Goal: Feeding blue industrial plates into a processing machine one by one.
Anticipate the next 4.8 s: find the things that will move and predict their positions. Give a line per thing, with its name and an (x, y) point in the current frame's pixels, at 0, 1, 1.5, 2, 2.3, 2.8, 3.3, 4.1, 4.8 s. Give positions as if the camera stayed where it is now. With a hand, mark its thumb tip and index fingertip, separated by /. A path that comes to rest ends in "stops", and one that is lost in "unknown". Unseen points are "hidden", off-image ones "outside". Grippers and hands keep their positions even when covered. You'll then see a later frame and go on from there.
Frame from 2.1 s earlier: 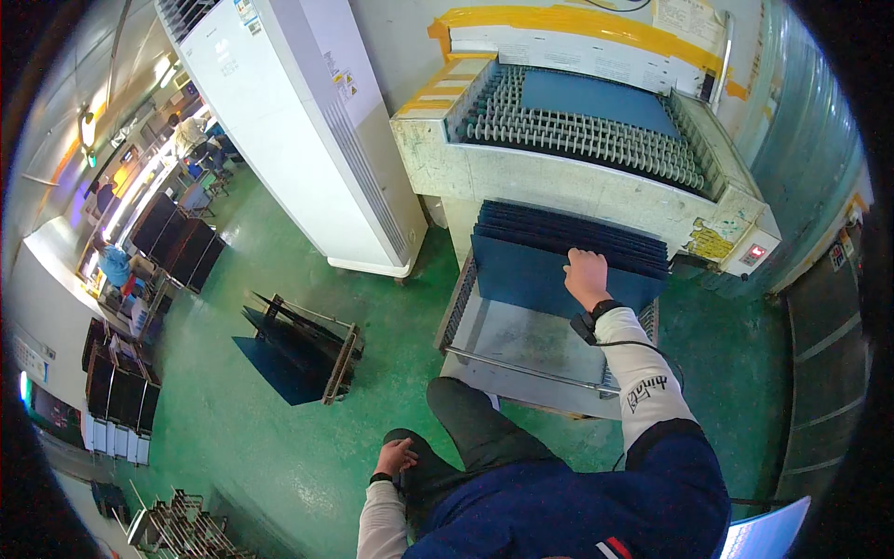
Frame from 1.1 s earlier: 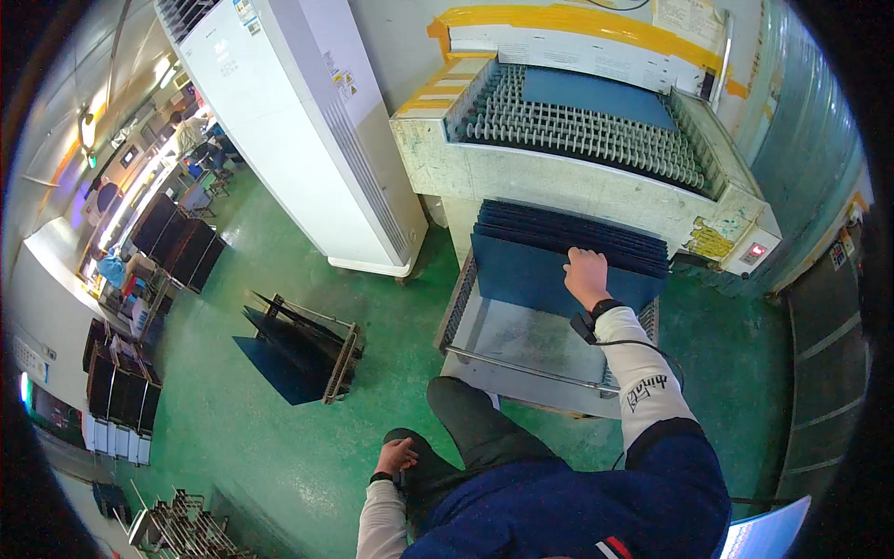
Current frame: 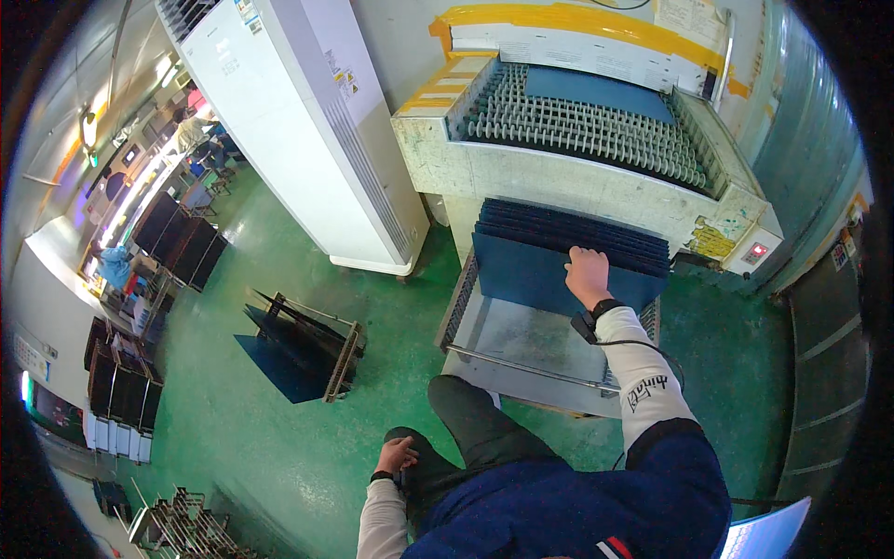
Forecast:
blue rectangular plate: (560, 277) (561, 277) (540, 273) (523, 257) (562, 182) (565, 143) (567, 132) (573, 104) (573, 104)
right hand: (570, 266)/(576, 261) (571, 266)/(577, 261) (581, 243)/(590, 236) (598, 209)/(610, 209) (668, 149)/(668, 158) (625, 172)/(629, 176) (611, 163)/(606, 167) (567, 157)/(575, 141) (561, 172)/(568, 151)

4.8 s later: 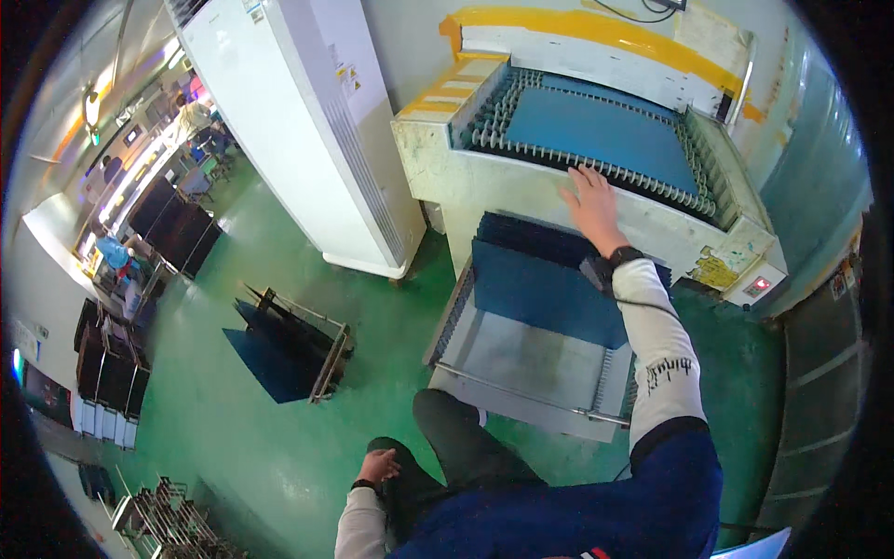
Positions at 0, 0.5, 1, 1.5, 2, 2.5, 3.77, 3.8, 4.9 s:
right hand: (567, 192)/(576, 170) (553, 308)/(560, 283) (557, 280)/(561, 270) (558, 281)/(561, 268) (558, 275)/(565, 269) (558, 289)/(565, 283) stops

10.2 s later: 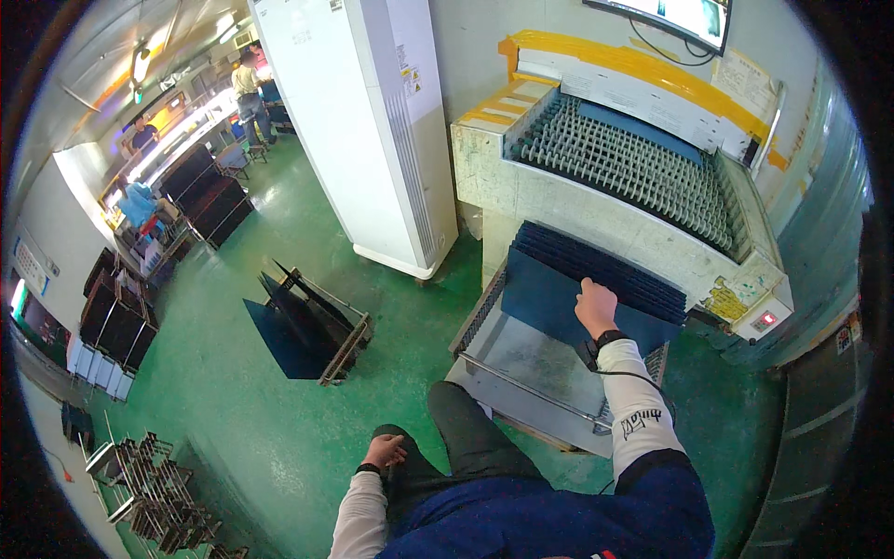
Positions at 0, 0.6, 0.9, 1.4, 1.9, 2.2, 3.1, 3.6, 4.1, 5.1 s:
blue rectangular plate: (580, 295) (590, 284) (630, 215) (641, 176) (630, 137) stops

